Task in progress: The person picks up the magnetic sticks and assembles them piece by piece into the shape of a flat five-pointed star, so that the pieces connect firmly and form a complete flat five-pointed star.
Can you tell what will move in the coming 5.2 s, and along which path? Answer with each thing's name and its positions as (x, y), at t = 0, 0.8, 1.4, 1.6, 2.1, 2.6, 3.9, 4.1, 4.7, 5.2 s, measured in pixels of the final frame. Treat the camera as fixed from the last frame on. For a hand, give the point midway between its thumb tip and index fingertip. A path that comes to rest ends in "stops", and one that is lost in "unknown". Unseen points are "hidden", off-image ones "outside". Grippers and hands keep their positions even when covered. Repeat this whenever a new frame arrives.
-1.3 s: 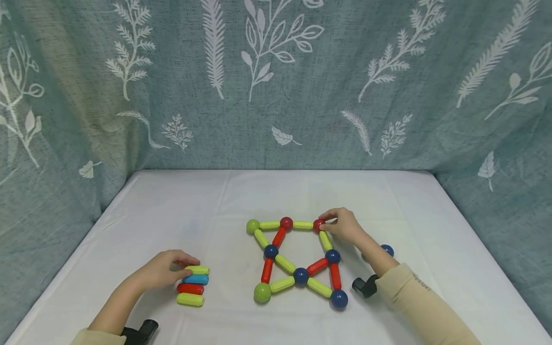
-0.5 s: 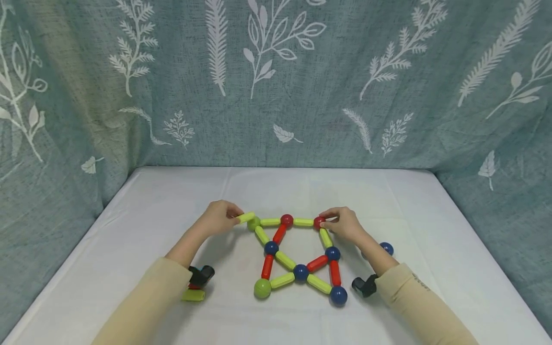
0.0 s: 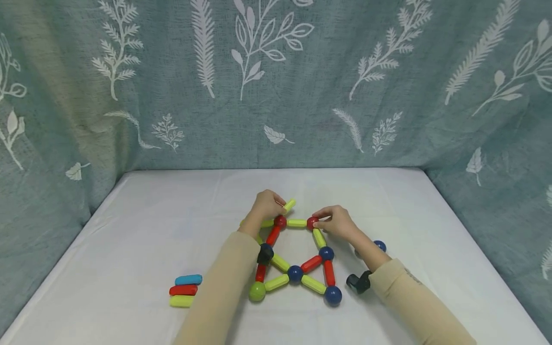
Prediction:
yellow-green magnetic stick: (289, 206) (289, 212) (289, 212) (289, 212) (289, 212) (289, 212) (247, 236) stops
left hand: (274, 208) (266, 210) (242, 220) (241, 220) (241, 220) (240, 221) (237, 283) (241, 286) (209, 263) (180, 276)
right hand: (301, 219) (301, 219) (301, 220) (302, 226) (312, 283) (313, 290) (322, 228) stops

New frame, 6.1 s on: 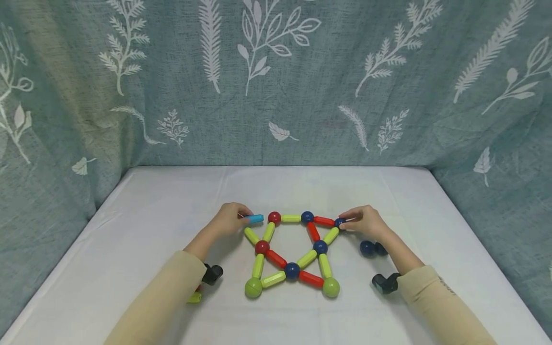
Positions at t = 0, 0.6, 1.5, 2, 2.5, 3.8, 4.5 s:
magnetic stick and ball star frame: (292, 249) (292, 248) (287, 253) (288, 251) (300, 253) stops
yellow-green magnetic stick: (252, 236) (252, 236) (248, 236) (263, 216) (289, 210) (296, 210) (296, 210)
light blue magnetic stick: (254, 219) (259, 220) (256, 222) (276, 210) (304, 208) (310, 210) (310, 210)
dark blue magnetic ball: (380, 249) (380, 249) (380, 249) (380, 249) (380, 249) (382, 247) (342, 210)
left hand: (240, 217) (243, 218) (237, 283) (228, 251) (241, 228) (244, 223) (248, 224)
right hand: (327, 220) (327, 219) (324, 232) (327, 257) (332, 281) (365, 243) (328, 208)

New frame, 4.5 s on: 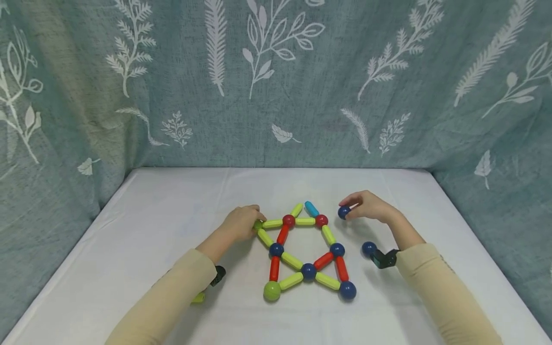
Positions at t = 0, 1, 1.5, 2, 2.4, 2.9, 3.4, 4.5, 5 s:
yellow-green magnetic stick: (298, 210) (298, 210) (298, 210) (298, 210) (298, 210) (298, 210) (289, 212) (258, 236) (259, 240)
light blue magnetic stick: (311, 209) (311, 209) (311, 209) (311, 209) (311, 209) (311, 209) (304, 210) (267, 222) (267, 225)
dark blue magnetic ball: (344, 212) (306, 201) (306, 200) (306, 201) (306, 201) (306, 201) (294, 201) (250, 223) (249, 227)
left hand: (251, 225) (253, 228) (252, 227) (252, 228) (252, 227) (251, 228) (243, 233) (251, 287) (246, 284)
right hand: (330, 210) (295, 199) (292, 204) (294, 204) (304, 220) (327, 289) (328, 283) (334, 229) (334, 229)

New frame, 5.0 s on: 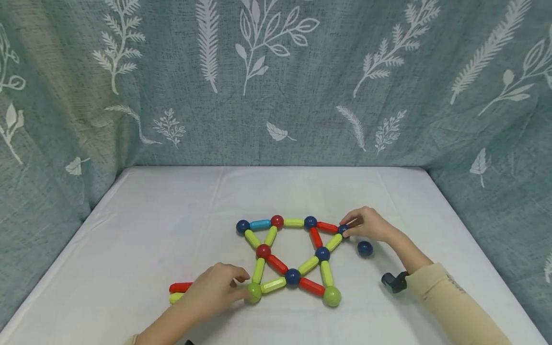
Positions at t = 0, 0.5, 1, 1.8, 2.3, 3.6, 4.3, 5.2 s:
yellow-green magnetic stick: (253, 240) (253, 240) (253, 240) (253, 240) (253, 240) (253, 240) (253, 240) (246, 251)
light blue magnetic stick: (260, 224) (260, 224) (260, 224) (260, 224) (260, 224) (260, 224) (260, 224) (247, 234)
red magnetic stick: (181, 287) (185, 287) (187, 284) (270, 211) (287, 207) (287, 211) (287, 211) (266, 211)
dark blue magnetic ball: (243, 227) (243, 227) (243, 227) (243, 227) (243, 227) (243, 228) (243, 226) (231, 241)
left hand: (240, 285) (181, 278) (179, 280) (256, 210) (275, 208) (241, 222) (240, 222) (228, 238)
right hand: (329, 228) (330, 228) (329, 228) (329, 228) (330, 228) (330, 228) (319, 267) (322, 265)

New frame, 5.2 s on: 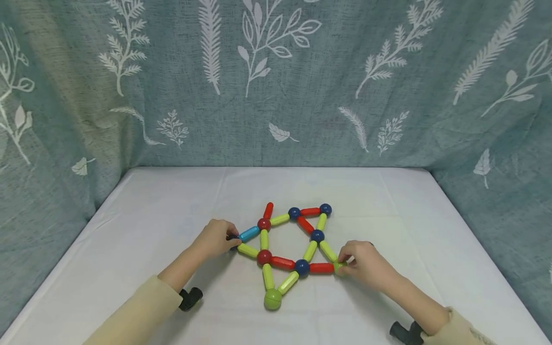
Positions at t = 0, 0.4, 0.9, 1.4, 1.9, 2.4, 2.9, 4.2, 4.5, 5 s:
yellow-green magnetic stick: (248, 251) (259, 265) (278, 280) stops
light blue magnetic stick: (249, 234) (251, 249) (262, 266) stops
red magnetic stick: (268, 211) (257, 220) (256, 236) stops
yellow-green magnetic stick: (198, 302) (198, 302) (198, 302) (191, 299) (185, 298) (198, 283) (236, 230) (263, 220) stops
dark blue magnetic ball: (233, 241) (239, 265) (259, 287) stops
left hand: (231, 238) (234, 263) (252, 287) (235, 281) (182, 293) (192, 280) (226, 230) (251, 221) (255, 250) (258, 283)
right hand: (324, 265) (330, 240) (332, 225) stops

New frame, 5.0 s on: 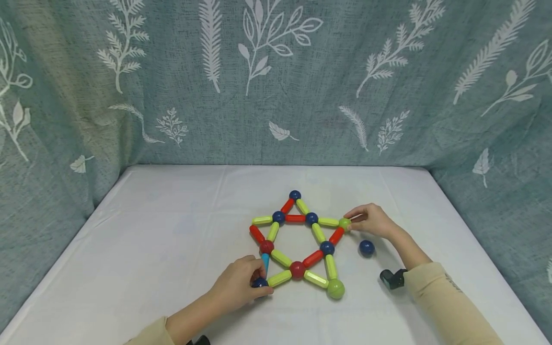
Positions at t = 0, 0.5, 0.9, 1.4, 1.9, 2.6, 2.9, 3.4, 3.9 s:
magnetic stick and ball star frame: (297, 244) (287, 243) (285, 242) (295, 248) (298, 251) stops
yellow-green magnetic stick: (279, 279) (256, 269) (247, 256) (253, 246) (257, 243) stops
light blue magnetic stick: (265, 264) (247, 252) (245, 239) (258, 230) (264, 227) stops
red magnetic stick: (257, 234) (252, 222) (259, 213) (282, 211) (290, 212) stops
yellow-green magnetic stick: (262, 220) (263, 211) (271, 205) (295, 208) (304, 210) stops
dark blue magnetic ball: (260, 286) (236, 270) (229, 250) (240, 234) (246, 230) stops
dark blue magnetic ball: (367, 248) (367, 248) (367, 248) (367, 248) (367, 248) (366, 246) (362, 236) (319, 194) (298, 197)
left hand: (258, 283) (234, 266) (227, 248) (235, 232) (241, 229) stops
right hand: (333, 221) (329, 236) (326, 254) (330, 283) (337, 275) (349, 245) (345, 235) (305, 194) (284, 196)

